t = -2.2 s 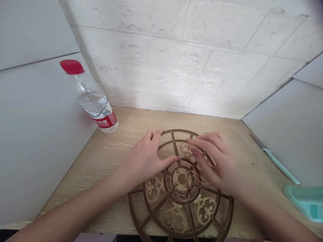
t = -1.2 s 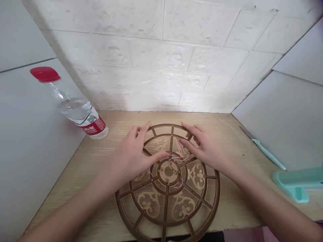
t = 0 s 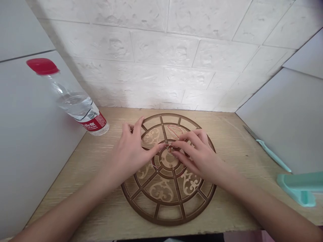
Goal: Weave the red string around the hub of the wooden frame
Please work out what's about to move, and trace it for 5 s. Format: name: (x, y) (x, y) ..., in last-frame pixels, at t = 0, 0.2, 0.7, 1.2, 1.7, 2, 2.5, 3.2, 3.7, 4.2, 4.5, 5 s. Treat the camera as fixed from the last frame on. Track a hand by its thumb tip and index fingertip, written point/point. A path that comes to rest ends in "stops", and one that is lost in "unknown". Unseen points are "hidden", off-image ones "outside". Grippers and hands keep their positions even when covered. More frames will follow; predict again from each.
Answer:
round wooden lattice frame: (169, 161) (170, 164) (172, 167) (172, 175) (172, 176) (172, 177) stops
thin red string: (172, 143) (171, 148) (173, 147) (171, 152) (171, 154) (171, 154) (171, 155) stops
left hand: (162, 143)/(143, 118) (164, 145)/(145, 120) (165, 146)/(148, 121) (165, 146)/(154, 124) (164, 146)/(154, 125) (167, 149)/(155, 125) (168, 152)/(155, 125) (170, 153)/(156, 126) (167, 153)/(156, 126) (168, 153)/(156, 127) (168, 153)/(157, 126) (167, 149)/(156, 126)
right hand: (176, 154)/(172, 147) (177, 156)/(180, 156) (180, 154)/(180, 155) (182, 154)/(180, 152) (178, 154)/(177, 154) (179, 155)/(177, 155) (179, 155)/(176, 157) (177, 151)/(171, 151) (177, 155)/(170, 157) (178, 155)/(172, 154) (179, 154)/(174, 157) (180, 156)/(175, 160)

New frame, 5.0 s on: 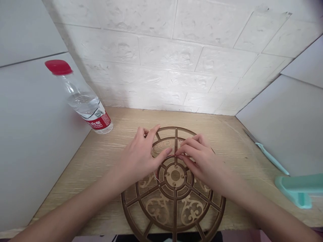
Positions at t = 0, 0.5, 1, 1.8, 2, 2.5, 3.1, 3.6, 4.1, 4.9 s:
round wooden lattice frame: (175, 177) (173, 177) (163, 172) (161, 171) (161, 171) (162, 172) (164, 175) (165, 176) (163, 173) (162, 173)
thin red string: (173, 155) (172, 154) (172, 149) (171, 148) (171, 148) (172, 149) (174, 150) (177, 152) (175, 151) (172, 158)
left hand: (170, 148)/(160, 126) (167, 143)/(159, 126) (167, 145)/(147, 126) (164, 147)/(150, 123) (164, 148)/(150, 124) (168, 148)/(150, 125) (170, 151)/(153, 125) (171, 151)/(153, 126) (169, 148)/(150, 124) (167, 148)/(150, 124)
right hand: (182, 155)/(177, 159) (187, 163)/(176, 162) (184, 153)/(179, 143) (179, 150)/(170, 141) (181, 150)/(173, 149) (184, 151)/(172, 144) (177, 148)/(174, 143) (183, 144)/(180, 140) (186, 150)/(185, 152) (181, 158)/(180, 160)

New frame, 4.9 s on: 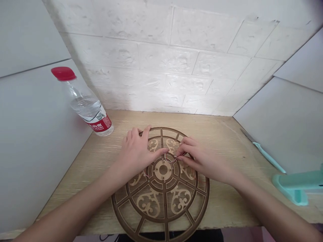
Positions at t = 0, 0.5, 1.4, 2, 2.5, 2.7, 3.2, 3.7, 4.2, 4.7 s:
round wooden lattice frame: (163, 173) (163, 173) (162, 167) (162, 155) (160, 164) (161, 170) (161, 172) (161, 172) (160, 168) (159, 163)
thin red string: (172, 159) (172, 159) (170, 152) (167, 141) (168, 143) (170, 147) (171, 151) (173, 152) (171, 149) (168, 148)
left hand: (167, 148)/(150, 126) (167, 148)/(150, 126) (164, 144)/(143, 122) (159, 136)/(139, 122) (166, 148)/(154, 120) (168, 152)/(157, 124) (169, 153)/(159, 126) (169, 153)/(159, 126) (167, 148)/(154, 123) (164, 142)/(147, 122)
right hand: (181, 158)/(180, 161) (180, 157)/(181, 160) (180, 156)/(179, 155) (185, 137)/(186, 124) (182, 141)/(178, 125) (181, 143)/(178, 125) (181, 150)/(176, 150) (186, 150)/(179, 139) (185, 156)/(180, 154) (177, 154)/(177, 160)

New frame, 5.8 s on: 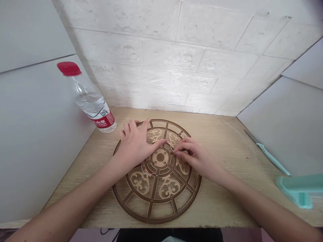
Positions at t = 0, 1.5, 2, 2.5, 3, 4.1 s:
round wooden lattice frame: (160, 161) (159, 171) (156, 150) (163, 146) (165, 158) (169, 163)
thin red string: (170, 146) (171, 153) (165, 139) (170, 141) (175, 149) (174, 154)
left hand: (166, 139)/(150, 120) (173, 154)/(167, 124) (162, 133)/(144, 110) (163, 136)/(147, 112) (166, 140)/(151, 116) (169, 142)/(155, 120)
right hand: (176, 153)/(174, 155) (186, 136)/(183, 131) (185, 137)/(186, 128) (190, 134)/(187, 122) (193, 129)/(194, 119) (181, 149)/(177, 148)

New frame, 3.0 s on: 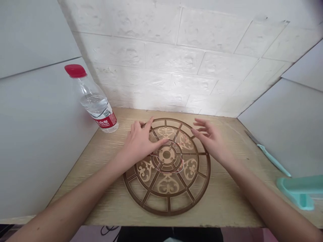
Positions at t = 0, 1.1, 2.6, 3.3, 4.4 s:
round wooden lattice frame: (167, 157) (170, 162) (171, 166) (170, 167) (168, 154)
thin red string: (176, 149) (175, 154) (174, 151) (174, 153) (167, 152)
left hand: (168, 140)/(153, 117) (170, 142)/(157, 120) (170, 144)/(160, 122) (172, 144)/(160, 123) (157, 128)/(147, 118)
right hand: (193, 130)/(195, 119) (182, 149)/(179, 148) (184, 151)/(174, 145) (189, 155)/(180, 155) (192, 131)/(192, 126)

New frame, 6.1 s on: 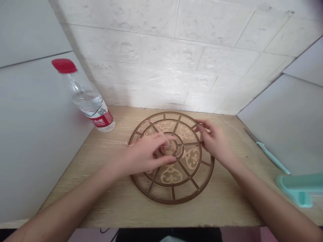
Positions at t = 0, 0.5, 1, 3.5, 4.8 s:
round wooden lattice frame: (170, 151) (171, 149) (167, 156) (170, 157) (184, 158)
thin red string: (161, 136) (169, 149) (158, 131) (239, 155) (239, 155)
left hand: (176, 160)/(179, 142) (174, 155)/(163, 162) (166, 132)/(164, 138) (150, 135)/(142, 138) (160, 138)/(164, 124)
right hand: (197, 125)/(193, 122) (197, 125)/(193, 122) (194, 131)/(189, 127) (245, 106)/(241, 109) (186, 138)/(176, 139)

